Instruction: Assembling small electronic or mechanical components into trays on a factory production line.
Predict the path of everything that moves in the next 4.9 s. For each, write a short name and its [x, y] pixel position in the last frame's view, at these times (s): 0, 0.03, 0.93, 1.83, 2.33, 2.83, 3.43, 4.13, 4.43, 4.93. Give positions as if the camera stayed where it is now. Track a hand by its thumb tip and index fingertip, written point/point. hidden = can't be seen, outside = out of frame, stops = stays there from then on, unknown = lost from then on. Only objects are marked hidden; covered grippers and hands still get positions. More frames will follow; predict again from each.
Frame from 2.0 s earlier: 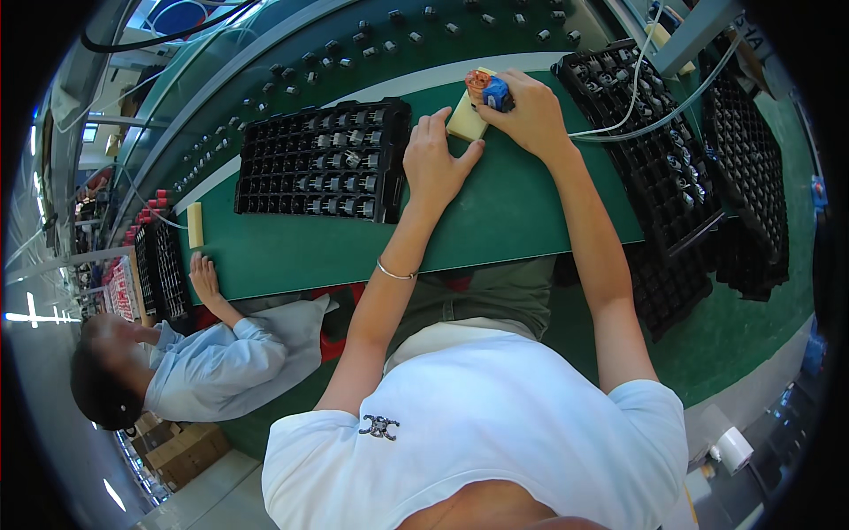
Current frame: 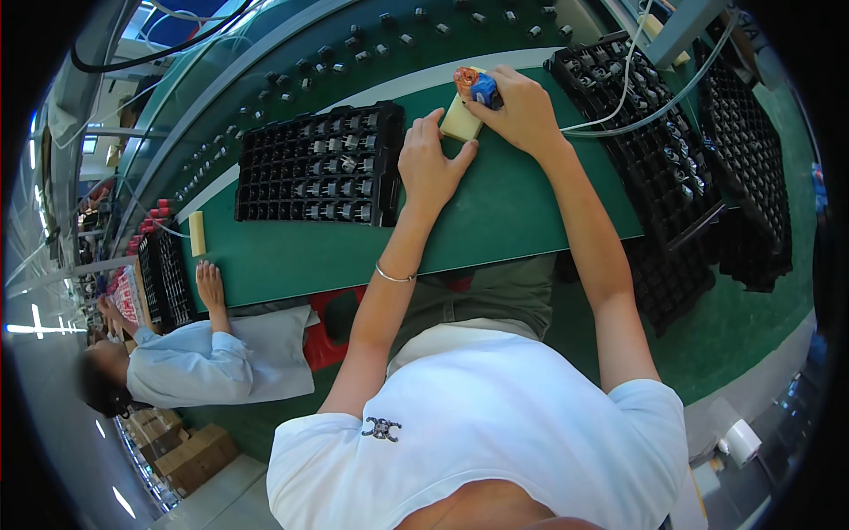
blue and orange handheld tester: [478, 87] [477, 87] [474, 84] [486, 84] [482, 86] [480, 86] [480, 86] [480, 85] [485, 85] [478, 114]
right hand: [468, 101]/[484, 84] [468, 101]/[484, 84] [466, 99]/[484, 84] [476, 95]/[492, 79] [476, 101]/[491, 84] [473, 100]/[492, 86] [473, 100]/[493, 87] [474, 100]/[493, 86] [475, 96]/[494, 85] [466, 138]/[459, 112]

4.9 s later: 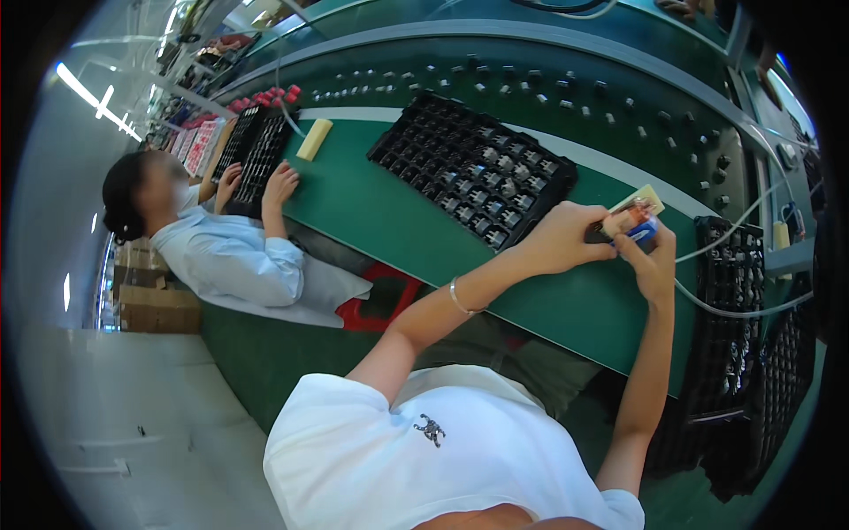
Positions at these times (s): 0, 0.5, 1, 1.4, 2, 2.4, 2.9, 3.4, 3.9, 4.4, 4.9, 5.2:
blue and orange handheld tester: [633, 225] [640, 224] [733, 237] [714, 222] [729, 231] [722, 225] [702, 209] [702, 214] [677, 213] [633, 207] stops
small gray pronged component: [597, 233] [600, 220] [570, 180] [620, 174] [658, 149] hidden hidden hidden hidden hidden hidden hidden
left hand: [609, 249]/[609, 222] [612, 244]/[606, 226] [584, 191]/[582, 191] [624, 187]/[625, 178] [662, 163]/[653, 153] [662, 157]/[656, 138] [463, 133]/[445, 134] [493, 133]/[473, 129] [570, 149]/[565, 143] [603, 213]/[604, 200] stops
right hand: [613, 237]/[619, 212] [622, 238]/[630, 214] [722, 229]/[724, 218] [710, 217]/[712, 210] [726, 220]/[727, 216] [720, 217]/[721, 212] [691, 200]/[698, 194] [695, 210]/[696, 208] [665, 206]/[669, 199] [625, 208]/[628, 191] [625, 210]/[620, 201] [631, 209]/[623, 203]

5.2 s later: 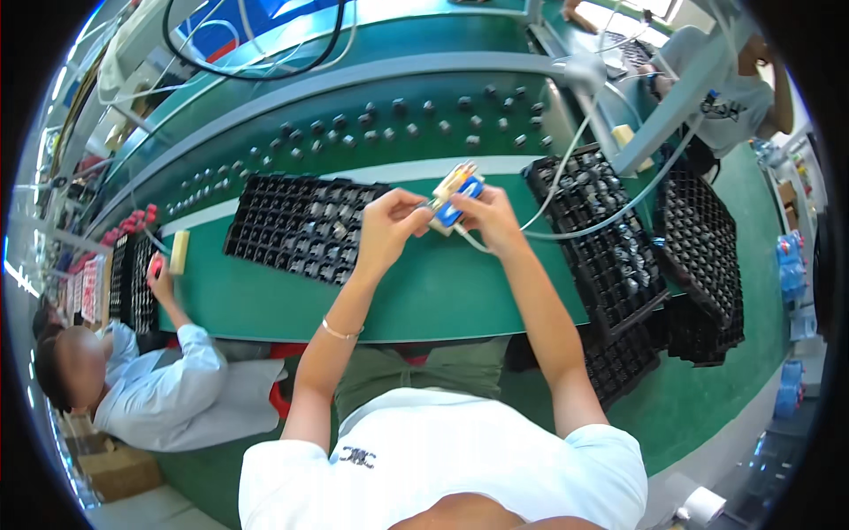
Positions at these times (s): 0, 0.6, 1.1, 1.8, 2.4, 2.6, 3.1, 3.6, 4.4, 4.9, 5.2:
blue and orange handheld tester: [458, 196] [458, 197] [486, 180] [474, 188] stops
small gray pronged component: hidden hidden hidden hidden [335, 229] [403, 245] [421, 241] stops
left hand: [429, 213]/[426, 205] [433, 212]/[428, 203] [407, 221]/[391, 204] [299, 238]/[285, 244] [328, 228]/[329, 221] [396, 234]/[407, 233] [415, 224]/[428, 234] [413, 226]/[424, 234] unknown
right hand: [454, 198]/[448, 196] [453, 198]/[448, 200] [479, 182]/[475, 176] [464, 198]/[480, 182] [462, 196]/[475, 181] [463, 199]/[476, 185] stops

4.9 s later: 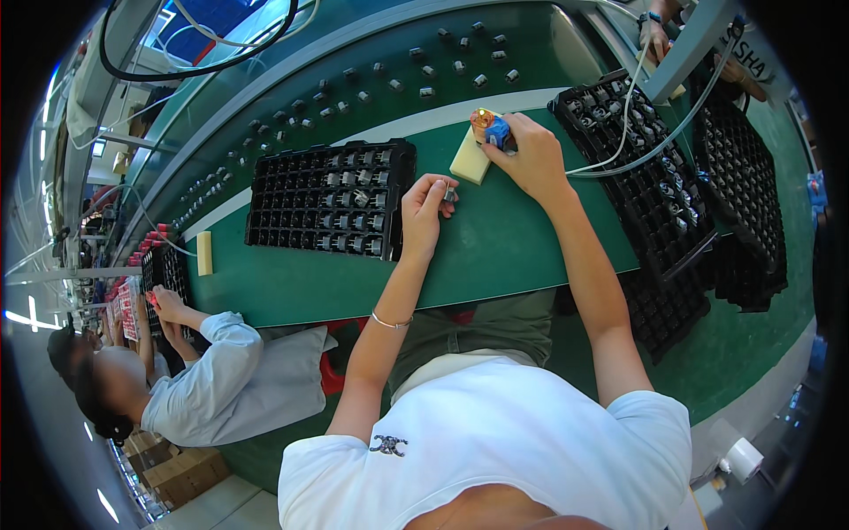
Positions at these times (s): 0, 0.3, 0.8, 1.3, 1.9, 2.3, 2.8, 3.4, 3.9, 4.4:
blue and orange handheld tester: [491, 129] [493, 129] [503, 126] [485, 150] [569, 98] [559, 99] [513, 117] [489, 139] [519, 115] [495, 131]
small gray pronged component: hidden hidden hidden [392, 206] [466, 83] [417, 95] [344, 121] stops
small gray pronged component: [450, 195] [451, 195] [427, 193] hidden hidden hidden [445, 153] [455, 154] [487, 132] hidden
right hand: [487, 145]/[502, 126] [489, 145]/[502, 128] [486, 141]/[494, 127] [479, 169]/[476, 153] [550, 99]/[558, 88] [538, 98]/[546, 90] [503, 120]/[499, 114] [489, 135]/[483, 141] [509, 123]/[514, 117] [487, 141]/[498, 122]

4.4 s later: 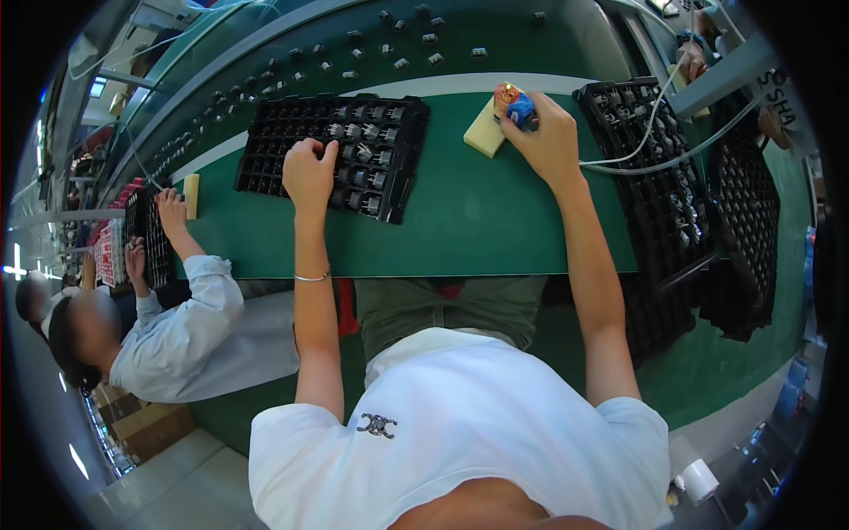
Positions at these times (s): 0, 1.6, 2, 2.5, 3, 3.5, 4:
blue and orange handheld tester: [516, 107] [484, 21] [467, 9] [472, 106] [469, 116] [469, 124] [520, 89]
small gray pronged component: hidden hidden [448, 32] [438, 15] stops
small gray pronged component: hidden hidden [382, 148] [428, 128] [435, 130] [437, 133] [494, 97]
left hand: [335, 143]/[321, 153] [392, 155]/[404, 155] [395, 147]/[389, 137] [441, 134]/[423, 122] [444, 138]/[423, 127] [446, 138]/[424, 130] [346, 162]/[326, 163]
right hand: [506, 117]/[521, 99] [467, 39]/[476, 29] [450, 19]/[465, 19] [456, 109]/[449, 98] [459, 112]/[447, 108] [461, 121]/[448, 116] [505, 88]/[506, 82]

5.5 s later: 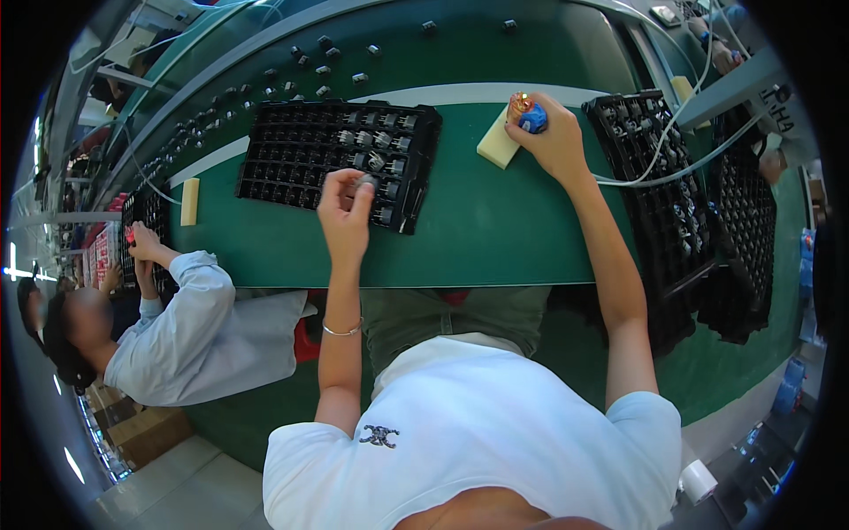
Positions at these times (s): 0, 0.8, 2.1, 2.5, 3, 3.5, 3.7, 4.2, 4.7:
blue and orange handheld tester: [528, 114] [446, 34] [472, 141] [535, 106] [529, 117] stops
small gray pronged component: hidden [428, 61] [443, 32] stops
small gray pronged component: [365, 184] [383, 171] [446, 154] [514, 121] hidden hidden hidden hidden hidden
small gray pronged component: hidden hidden hidden hidden [330, 172] [414, 171] stops
left hand: [365, 183]/[360, 175] [386, 176]/[374, 165] [456, 163]/[437, 150] [337, 175]/[311, 177] [338, 169]/[323, 172] [419, 174]/[406, 165] [423, 176]/[411, 166] stops
right hand: [507, 120]/[523, 100] [430, 49]/[441, 43] [468, 130]/[458, 135] [518, 108]/[528, 97] [511, 125]/[527, 100] [510, 125]/[524, 104] stops

